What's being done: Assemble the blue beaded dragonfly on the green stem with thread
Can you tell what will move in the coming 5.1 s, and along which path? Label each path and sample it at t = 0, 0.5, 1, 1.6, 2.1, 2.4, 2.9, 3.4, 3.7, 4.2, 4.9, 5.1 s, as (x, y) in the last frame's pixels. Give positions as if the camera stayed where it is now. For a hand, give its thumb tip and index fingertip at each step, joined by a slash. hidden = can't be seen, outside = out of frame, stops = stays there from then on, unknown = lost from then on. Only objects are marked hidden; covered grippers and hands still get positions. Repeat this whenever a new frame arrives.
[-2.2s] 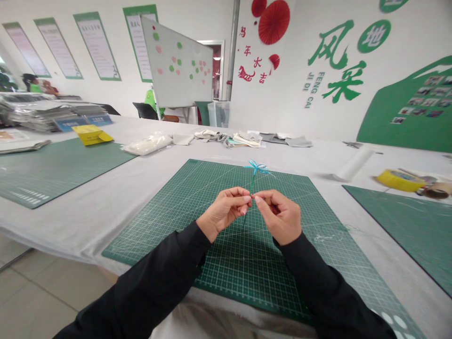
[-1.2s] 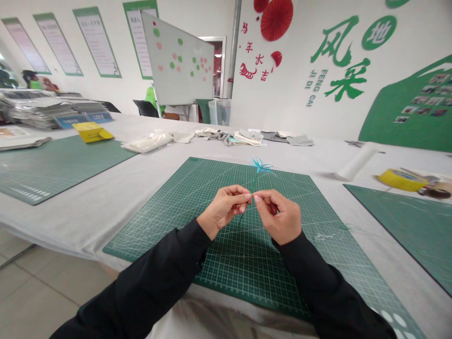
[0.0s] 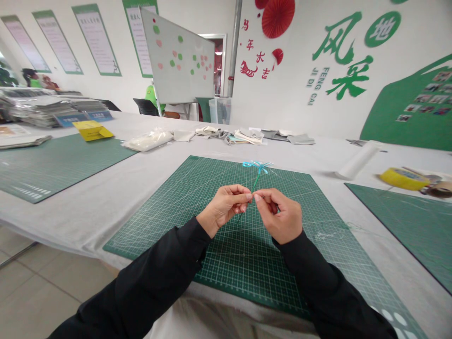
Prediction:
blue beaded ornament on green stem: (258, 174) (259, 176) (261, 176) (263, 175) (262, 174) (260, 173) (261, 174) (258, 175) (259, 175) (262, 176) (270, 174) (270, 174)
left hand: (255, 197)/(249, 196) (256, 197)/(249, 196) (257, 197)/(251, 200) (257, 198)/(249, 200) (256, 198)/(248, 199) (257, 199)/(248, 200) (256, 201)/(247, 199) (258, 201)/(246, 199) (258, 201)/(245, 199) (260, 199)/(246, 199) (258, 200)/(257, 205) (259, 201)/(256, 204)

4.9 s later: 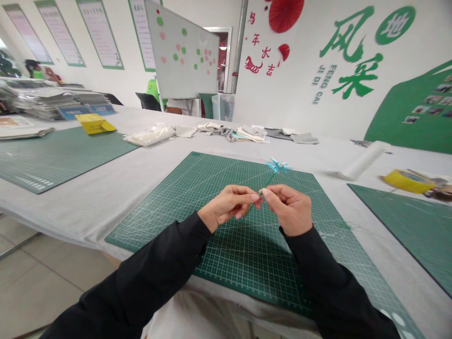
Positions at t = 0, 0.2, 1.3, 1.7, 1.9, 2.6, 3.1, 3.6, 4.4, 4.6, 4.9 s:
left hand: (261, 197)/(259, 203) (261, 198)/(259, 201) (261, 192)/(257, 194) (262, 193)/(257, 194) (262, 194)/(257, 194) (263, 195)/(257, 196) (260, 197)/(255, 201) (261, 196)/(256, 199) (263, 196)/(256, 197) (262, 196)/(257, 198) (260, 198)/(259, 202)

